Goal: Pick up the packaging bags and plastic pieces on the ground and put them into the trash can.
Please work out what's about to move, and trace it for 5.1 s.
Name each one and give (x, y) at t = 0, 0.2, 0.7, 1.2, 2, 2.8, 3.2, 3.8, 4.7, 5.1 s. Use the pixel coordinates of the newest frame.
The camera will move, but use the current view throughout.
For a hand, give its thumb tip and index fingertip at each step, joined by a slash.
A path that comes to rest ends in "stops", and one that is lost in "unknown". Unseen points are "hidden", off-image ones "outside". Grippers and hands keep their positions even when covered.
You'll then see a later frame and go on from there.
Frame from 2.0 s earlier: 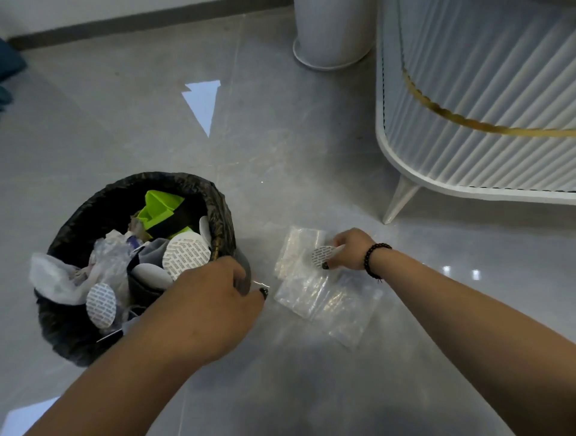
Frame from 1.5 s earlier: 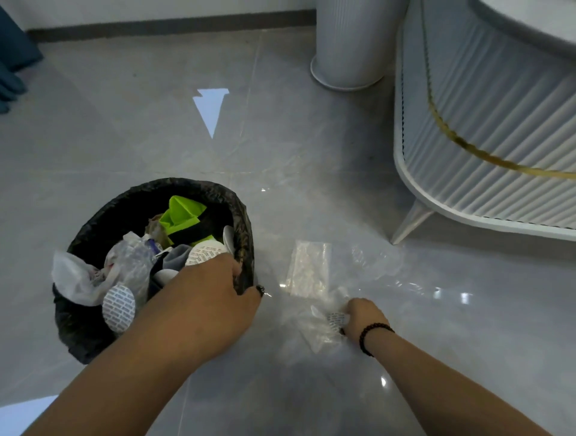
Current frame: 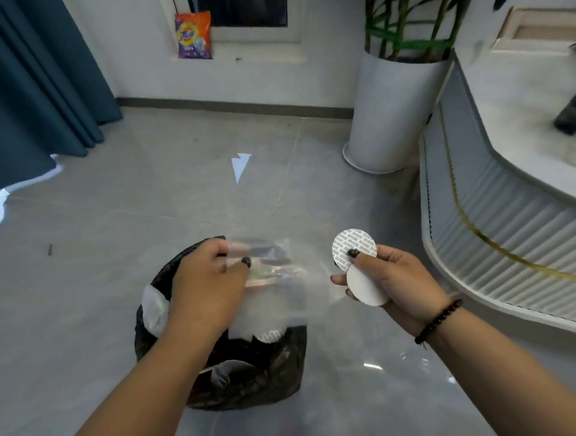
round white plastic discs: (360, 265) (300, 287) (267, 317) hidden hidden hidden hidden hidden hidden (262, 319)
clear plastic packaging bag: (270, 286) (184, 218) (217, 208) (301, 279) (392, 277) (470, 302) (479, 306) (485, 295) (341, 274) (242, 278)
left hand: (243, 259)/(248, 251) (176, 224)/(185, 207) (196, 237)/(211, 223) (262, 263)/(279, 252) (314, 275)/(354, 269) (410, 309)/(420, 283) (370, 271)/(407, 286) (408, 286)/(427, 277) (323, 278)/(311, 278) (218, 282)/(218, 286)
right hand: (347, 257)/(342, 255) (287, 282)/(288, 283) (275, 300)/(275, 315) (401, 253)/(353, 259) (432, 268)/(430, 215) (476, 277)/(467, 264) (540, 298)/(504, 309) (497, 291)/(494, 283) (372, 349)/(365, 326) (330, 345)/(332, 322)

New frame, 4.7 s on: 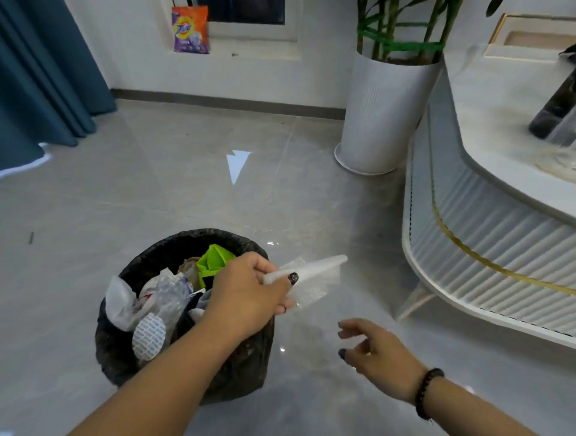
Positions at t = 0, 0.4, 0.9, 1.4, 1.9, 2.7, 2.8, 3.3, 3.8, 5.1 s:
clear plastic packaging bag: (304, 271) (210, 272) (164, 268) (172, 274) (173, 276) (174, 281) stops
clear plastic zip bag: (317, 288) (317, 288) (317, 288) (309, 331) (317, 352) (354, 287) (332, 277) (318, 375) (332, 320) (316, 325)
left hand: (289, 275)/(277, 274) (182, 275)/(181, 279) (150, 261)/(147, 261) (146, 271)/(155, 276) (167, 305)/(174, 295) (267, 280)/(268, 263) (286, 274)/(285, 274) (295, 315)/(295, 292) (291, 292)/(307, 295) (294, 343)/(285, 322)
right hand: (339, 349)/(334, 326) (305, 344)/(309, 322) (285, 357)/(292, 318) (305, 341)/(319, 312) (330, 372)/(321, 361) (385, 317)/(380, 301) (364, 311)/(358, 291) (359, 380)/(329, 360) (412, 338)/(350, 292) (380, 348)/(334, 323)

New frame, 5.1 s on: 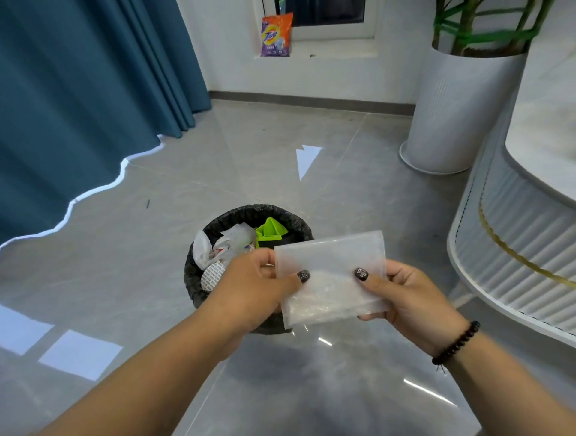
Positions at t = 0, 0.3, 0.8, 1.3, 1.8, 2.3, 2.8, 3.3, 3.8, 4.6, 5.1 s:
clear plastic zip bag: (332, 279) (340, 280) (357, 289) (360, 300) (368, 288) (396, 274) (345, 278) (274, 302) (256, 328) (265, 318) hidden
full black-lined trash can: (248, 265) (248, 265) (248, 265) (248, 265) (248, 265) (247, 269) (279, 308) (291, 320) stops
left hand: (306, 276)/(304, 264) (300, 284)/(321, 267) (334, 279)/(338, 272) (350, 298)/(344, 296) (350, 299)/(340, 284) (290, 347)/(277, 290) (280, 401)/(314, 351) (216, 320)/(228, 309) (229, 363)/(237, 338) (231, 363)/(233, 365) (227, 352)/(223, 353)
right hand: (361, 281)/(341, 273) (378, 305)/(349, 281) (397, 300)/(370, 284) (389, 310)/(377, 304) (382, 284)/(386, 261) (411, 271)/(428, 240) (356, 268)/(371, 240) (289, 283)/(298, 266) (259, 315)/(264, 294) (256, 338)/(256, 321) (259, 334)/(258, 337)

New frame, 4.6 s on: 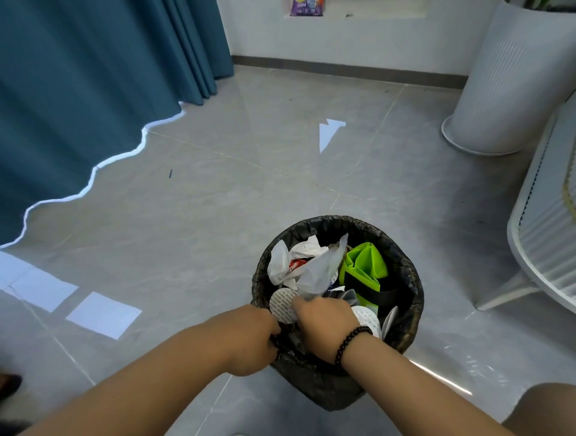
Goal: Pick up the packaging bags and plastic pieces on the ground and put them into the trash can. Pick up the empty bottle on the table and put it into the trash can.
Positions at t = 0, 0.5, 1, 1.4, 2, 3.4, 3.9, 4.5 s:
full black-lined trash can: (337, 304) (337, 302) (346, 293) (344, 249) (340, 235) (333, 236) stops
smaller black-lined trash can: hidden hidden hidden hidden hidden outside outside (78, 383)
left hand: (275, 344)/(276, 345) (271, 332)/(264, 331) (299, 314)/(292, 277) (290, 252)/(278, 230) (272, 232)/(235, 209) outside outside outside
right hand: (297, 319)/(296, 300) (302, 315)/(300, 318) (406, 314)/(401, 312) (395, 269)/(401, 266) (382, 248)/(378, 259) outside (36, 417)/(27, 420) (230, 403)/(237, 366)

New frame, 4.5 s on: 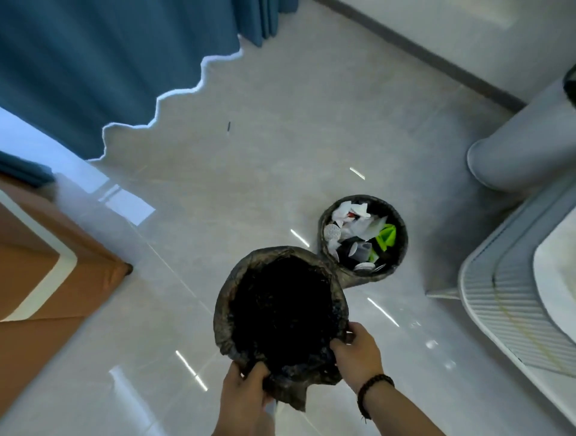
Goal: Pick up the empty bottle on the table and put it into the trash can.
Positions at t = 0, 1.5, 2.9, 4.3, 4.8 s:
smaller black-lined trash can: (282, 319) (567, 375) (403, 323) stops
clear bottle with crane label: hidden outside (412, 337) stops
left hand: (269, 365)/(264, 355) (517, 383)/(495, 379) (380, 338)/(371, 338) outside outside
right hand: (334, 337)/(335, 327) outside (417, 345)/(408, 329) outside outside

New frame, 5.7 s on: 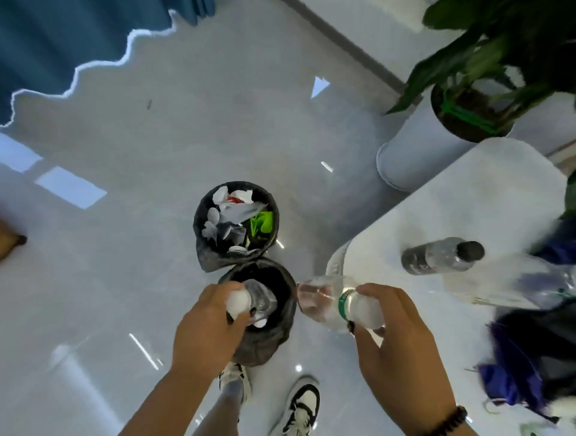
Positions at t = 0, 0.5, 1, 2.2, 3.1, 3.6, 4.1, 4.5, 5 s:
clear bottle with pale green label: (252, 300) (235, 282) (234, 292) hidden (242, 302) stops
clear bottle with reddish label: (335, 303) (260, 276) (251, 268) hidden (272, 285) stops
dark bottle with black cap: (441, 256) (441, 256) (441, 256) (441, 256) (443, 260) (368, 259) (213, 288) (236, 293) (239, 287)
clear bottle with white cap: (513, 283) (513, 283) (513, 283) (513, 283) (513, 283) (458, 264) (309, 287) (281, 297) (266, 308)
left hand: (248, 310)/(243, 289) (234, 298)/(240, 277) (234, 319)/(241, 295) (301, 255)/(308, 234) (454, 269)/(484, 235) (372, 264)/(372, 244) (216, 291)/(206, 279) (235, 296)/(230, 285) (232, 291)/(231, 272)
right hand: (349, 325)/(353, 293) (272, 292)/(271, 270) (256, 270)/(264, 260) (342, 251)/(338, 237) (535, 277)/outside (488, 265)/(514, 241) (320, 281)/(328, 260) (283, 291)/(286, 274) (272, 303)/(272, 287)

